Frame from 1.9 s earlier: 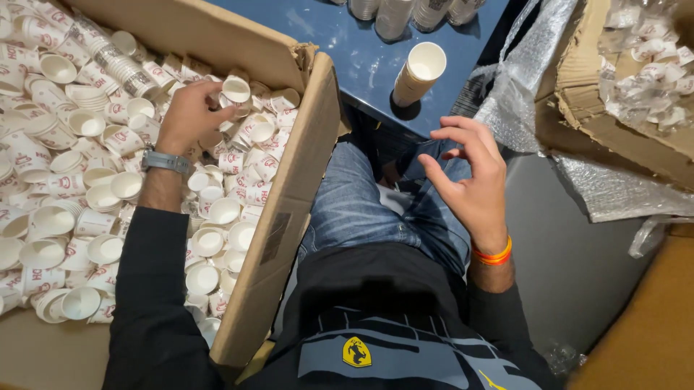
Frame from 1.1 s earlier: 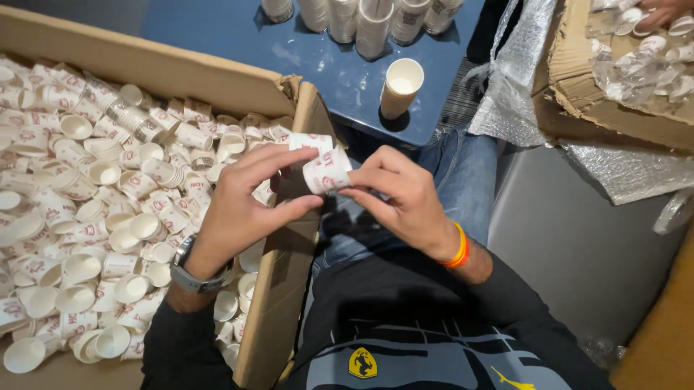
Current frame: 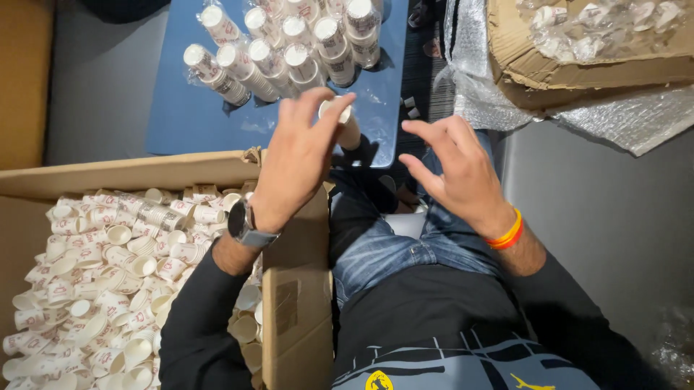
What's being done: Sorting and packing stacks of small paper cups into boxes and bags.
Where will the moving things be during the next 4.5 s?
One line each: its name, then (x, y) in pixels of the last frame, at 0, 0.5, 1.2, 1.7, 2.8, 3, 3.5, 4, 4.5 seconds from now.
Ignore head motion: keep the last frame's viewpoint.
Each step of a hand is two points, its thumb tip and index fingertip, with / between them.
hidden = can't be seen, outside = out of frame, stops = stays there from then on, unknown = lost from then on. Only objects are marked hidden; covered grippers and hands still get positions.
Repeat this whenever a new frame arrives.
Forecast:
clear plastic sleeve: hidden hidden hidden (547, 227) (454, 171) (452, 166) (444, 163) (451, 163) (446, 169)
left hand: (331, 131)/(349, 90) (337, 145)/(303, 98) (328, 242)/(323, 211) (331, 236)/(326, 207) (444, 152)/(431, 109) (442, 148)/(426, 108) (435, 163)/(429, 114) (438, 159)/(426, 143) (436, 166)/(426, 157)
right hand: (405, 160)/(408, 123) (508, 263)/(514, 234) (611, 352)/(638, 336) (550, 225)/(559, 217) (468, 171)/(473, 160) (466, 166)/(467, 158) (444, 169)/(456, 143) (466, 152)/(482, 157) (459, 156)/(473, 156)

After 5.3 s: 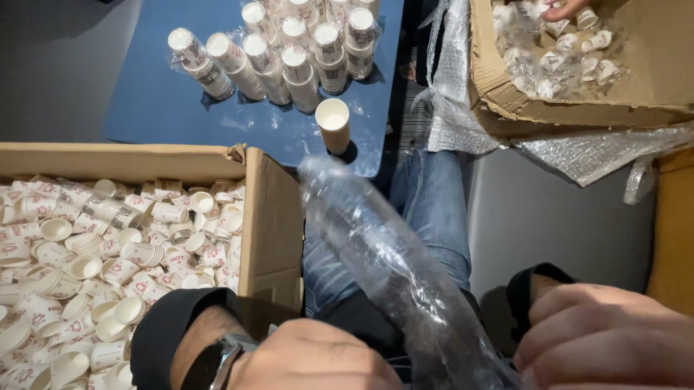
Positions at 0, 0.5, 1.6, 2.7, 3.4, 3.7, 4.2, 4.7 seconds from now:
tall stack of paper cups: (334, 126) (334, 126) (391, 102) (308, 157) (296, 174) (299, 184) (306, 189) (318, 187)
clear plastic sleeve: (396, 271) (383, 241) (300, 173) (301, 196) (294, 193) (299, 193) (308, 191) (319, 185)
left hand: outside/(410, 380) (403, 280)/(403, 198) (337, 186)/(307, 145) (337, 194)/(300, 136) (335, 191)/(284, 129) (335, 195)/(289, 130) (341, 193)/(293, 131) (352, 215)/(289, 125)
right hand: (552, 388)/outside (411, 240)/(416, 219) (353, 143)/(388, 73) (314, 190)/(337, 112) (294, 197)/(300, 184) (299, 212)/(302, 198) (317, 194)/(313, 170) (344, 174)/(338, 158)

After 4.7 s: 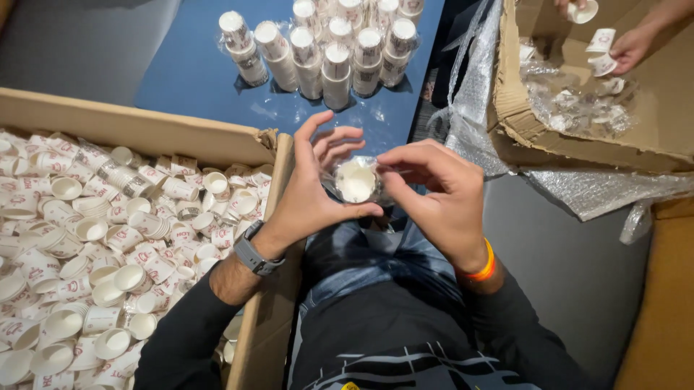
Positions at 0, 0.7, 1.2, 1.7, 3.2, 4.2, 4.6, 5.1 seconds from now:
tall stack of paper cups: (356, 181) (341, 183) (341, 184) hidden (385, 102) (351, 67) stops
clear plastic sleeve: (356, 179) (337, 188) (341, 187) hidden (385, 102) (351, 67) stops
left hand: (381, 214)/(334, 114) (365, 209)/(356, 169) (365, 202)/(357, 140) (363, 231)/(381, 147) (351, 173)/(322, 133) (365, 201)/(355, 165) (365, 201)/(356, 167) (363, 202)/(356, 171)
right hand: (385, 172)/(383, 155) (334, 218)/(326, 186) (361, 179)/(363, 167) (354, 230)/(350, 217) (372, 129)/(391, 99) (360, 114)/(367, 104) (360, 115)/(363, 106) (362, 118)/(360, 105)

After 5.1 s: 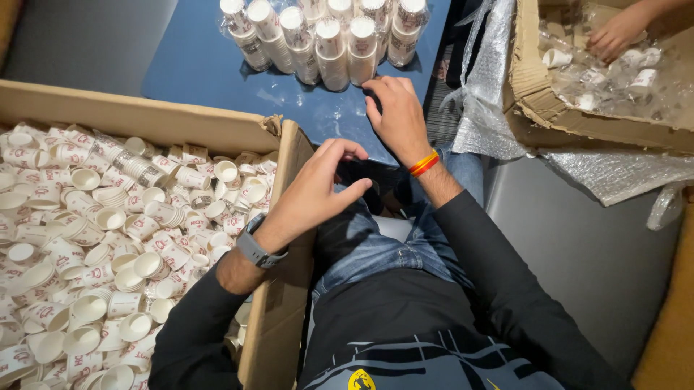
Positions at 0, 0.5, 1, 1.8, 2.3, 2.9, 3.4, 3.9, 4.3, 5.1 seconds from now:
handful of paper cups: hidden hidden hidden (61, 199) (259, 194) (272, 176) (308, 202) (311, 200) stops
white printed paper cup: hidden hidden hidden hidden (286, 205) (297, 187) (358, 119) (305, 120) stops
white printed paper cup: hidden hidden hidden hidden hidden hidden hidden hidden (311, 202) (333, 105)
left hand: (368, 187)/(360, 155) (128, 194)/(88, 176) (146, 210)/(89, 185) (91, 195)/(55, 191) (287, 205)/(273, 176) (308, 216)/(291, 160) (329, 220)/(314, 188) (329, 219)/(314, 188) (327, 222)/(317, 193) (327, 216)/(314, 195)
right hand: (368, 99)/(366, 84) (370, 124)/(369, 103) (369, 127)/(367, 107) (371, 130)/(369, 110) (353, 148)/(356, 118) (320, 221)/(305, 196) (362, 107)/(360, 102) (330, 207)/(322, 173) (332, 221)/(322, 207) (345, 121)/(343, 98)

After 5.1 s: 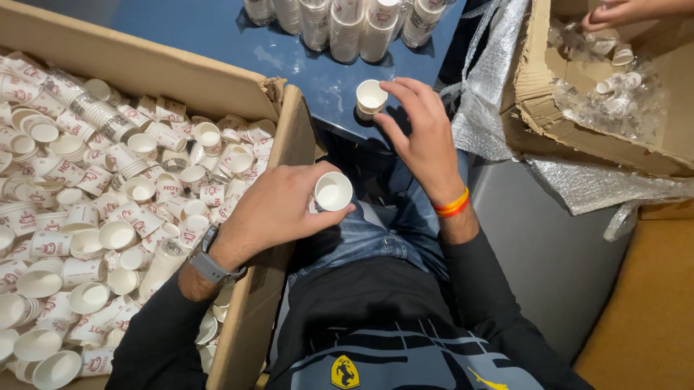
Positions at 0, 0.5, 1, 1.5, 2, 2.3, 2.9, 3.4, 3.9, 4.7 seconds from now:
handful of paper cups: (332, 193) (316, 195) (316, 191) (330, 167) (330, 161) (334, 160) (378, 101) (370, 97) stops
white printed paper cup: (333, 192) (340, 168) (376, 91) (372, 103) (372, 103) hidden hidden hidden hidden hidden
white printed paper cup: hidden hidden hidden (339, 169) (387, 87) (380, 90) hidden hidden hidden hidden
left hand: (349, 211)/(335, 186) (342, 205)/(335, 169) (316, 198)/(324, 166) (336, 178)/(319, 137) (331, 177)/(327, 144) (338, 178)/(337, 144) (384, 119)/(398, 92) (170, 164)/(138, 100) (149, 167)/(137, 145) (219, 163)/(242, 126)
right hand: (377, 114)/(382, 90) (358, 194)/(354, 177) (385, 108)/(383, 94) (342, 189)/(331, 156) (381, 109)/(391, 85) (374, 110)/(382, 91) (372, 120)/(409, 68) (366, 118)/(402, 69) (367, 116)/(399, 69) (366, 133)/(419, 78)

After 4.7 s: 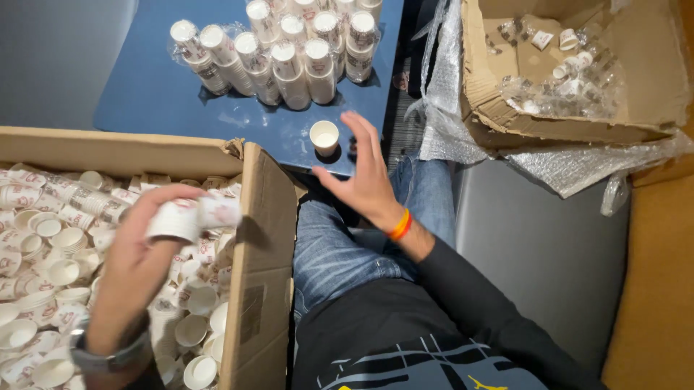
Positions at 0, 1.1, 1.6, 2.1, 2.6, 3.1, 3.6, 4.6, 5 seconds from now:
short stack of paper cups: (176, 221) (282, 216) (276, 220) (286, 243) (287, 234) (273, 217) (280, 222) (277, 219) (277, 217)
white printed paper cup: (219, 211) (346, 108) (335, 104) (320, 116) (313, 136) (308, 141) (308, 141) hidden hidden
white printed paper cup: hidden hidden hidden hidden hidden (281, 208) (312, 115) (308, 148) hidden
white printed paper cup: hidden hidden hidden hidden hidden hidden (288, 214) (308, 124) (309, 131)
left hand: (181, 230)/(194, 194) (279, 233)/(288, 207) (273, 225)/(292, 210) (300, 256)/(300, 222) (299, 248)/(299, 214) (282, 224)/(279, 198) (295, 231)/(290, 197) (292, 225)/(286, 186) (292, 223)/(280, 193)
right hand: (315, 172)/(343, 116) (332, 139)/(343, 117) (329, 122)/(331, 114) (316, 132)/(320, 121) (307, 152)/(319, 131) (308, 236)/(298, 217) (333, 129)/(330, 122) (322, 144)/(318, 136) (320, 150)/(313, 130)

